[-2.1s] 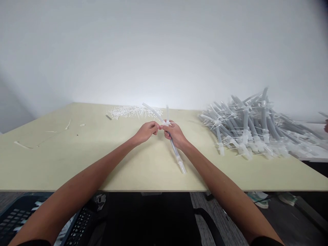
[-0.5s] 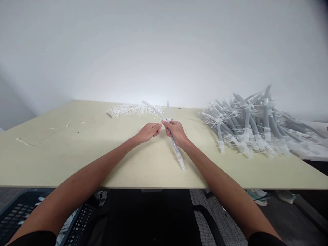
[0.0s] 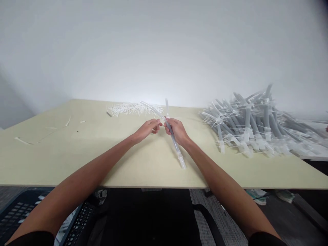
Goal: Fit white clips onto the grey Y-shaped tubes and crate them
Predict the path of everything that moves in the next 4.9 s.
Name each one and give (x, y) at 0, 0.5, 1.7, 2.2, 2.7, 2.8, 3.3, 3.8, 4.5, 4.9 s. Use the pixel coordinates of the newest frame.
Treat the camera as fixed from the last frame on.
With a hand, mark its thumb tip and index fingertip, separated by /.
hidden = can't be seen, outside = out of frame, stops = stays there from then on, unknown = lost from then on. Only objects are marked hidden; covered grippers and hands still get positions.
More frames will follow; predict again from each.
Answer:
white zip tie: hidden hidden hidden hidden hidden hidden hidden hidden (139, 120) (148, 119)
left hand: (160, 120)/(161, 127) (162, 120)/(161, 124) (162, 125)/(158, 134) (156, 117)/(160, 128) (147, 123)/(146, 119) (146, 124)/(146, 120) (143, 120)/(141, 120) (141, 123)/(142, 123) (135, 123)/(138, 119) (145, 114)/(143, 116)
right hand: (166, 119)/(166, 125) (163, 120)/(163, 127) (161, 122)/(164, 131) (168, 117)/(163, 123) (168, 117)/(160, 119) (168, 117)/(160, 119) (171, 115)/(164, 120) (168, 121)/(165, 119) (167, 120)/(174, 112) (169, 117)/(167, 118)

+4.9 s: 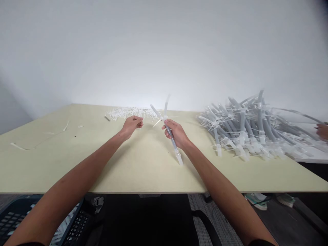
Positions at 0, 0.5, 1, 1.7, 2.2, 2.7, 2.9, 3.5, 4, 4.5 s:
white zip tie: (146, 124) (156, 126) (155, 124) (156, 124) (159, 128) stops
left hand: (143, 119)/(141, 121) (154, 125)/(152, 129) (153, 124)/(151, 130) (154, 123)/(155, 130) (157, 127)/(159, 131) (158, 127)/(159, 132) (159, 127)/(157, 133) (158, 126)/(158, 130) (159, 127)/(156, 130) (158, 127)/(153, 130)
right hand: (166, 122)/(164, 123) (169, 121)/(165, 123) (169, 124)/(162, 122) (167, 121)/(160, 123) (163, 123)/(161, 128) (161, 124)/(162, 130) (161, 125)/(161, 130) (159, 126)/(161, 126) (161, 125)/(161, 126) (163, 122)/(163, 124)

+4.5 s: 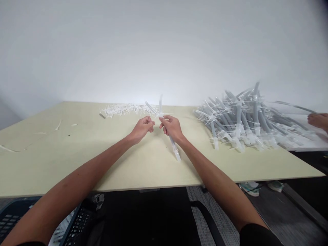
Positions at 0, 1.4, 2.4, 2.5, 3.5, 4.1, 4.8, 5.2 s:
left hand: (155, 123)/(150, 126) (158, 121)/(162, 125) (159, 121)/(163, 126) (159, 121)/(164, 126) (159, 120)/(161, 130) (156, 121)/(156, 131) (144, 121)/(148, 122) (141, 126)/(143, 126)

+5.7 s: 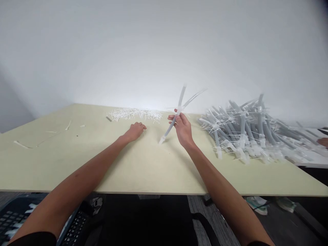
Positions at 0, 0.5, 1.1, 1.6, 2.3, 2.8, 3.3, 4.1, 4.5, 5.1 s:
grey Y-shaped tube: (177, 114) (170, 114) (169, 115) (169, 114) (168, 115) (168, 115) (167, 116) (166, 116) (164, 120) (163, 124)
white zip tie: hidden (144, 127) (158, 130) (160, 133) (162, 132) (160, 134) stops
left hand: (142, 129)/(145, 129) (141, 129)/(143, 131) (153, 129)/(155, 131) (157, 130)/(158, 132) (160, 133)/(161, 133) (160, 131)/(158, 132) (159, 131)/(158, 133) (159, 134)/(157, 135) (159, 135)/(157, 138) (159, 136)/(156, 141)
right hand: (178, 116)/(175, 111) (163, 128)/(162, 124) (163, 130)/(161, 127) (164, 131)/(166, 131) (163, 130)/(165, 130) (162, 130)/(162, 128) (160, 134)/(161, 128) (163, 130)/(161, 128) (162, 131)/(160, 129) (162, 132)/(159, 131)

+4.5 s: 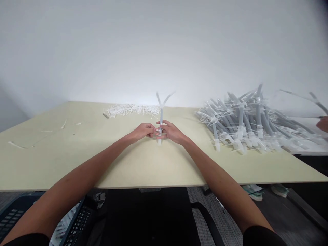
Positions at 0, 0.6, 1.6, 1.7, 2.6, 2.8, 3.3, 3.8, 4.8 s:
grey Y-shaped tube: (161, 114) (161, 118) (160, 117) (160, 117) (159, 117) (161, 115) (161, 113) (163, 109) (169, 109)

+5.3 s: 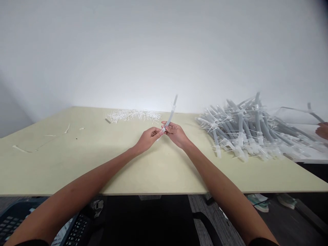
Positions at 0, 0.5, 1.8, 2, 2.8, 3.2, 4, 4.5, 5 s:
grey Y-shaped tube: (172, 114) (171, 115) (170, 115) (171, 114) (169, 121) (169, 122) (172, 111) (175, 114) (175, 115)
left hand: (163, 133)/(163, 133) (161, 131)/(159, 134) (156, 129)/(156, 133) (157, 129)/(157, 131) (165, 141)/(169, 127) (165, 141)/(169, 129) (154, 120)/(156, 123) (165, 127)/(165, 131) (164, 128)/(163, 134)

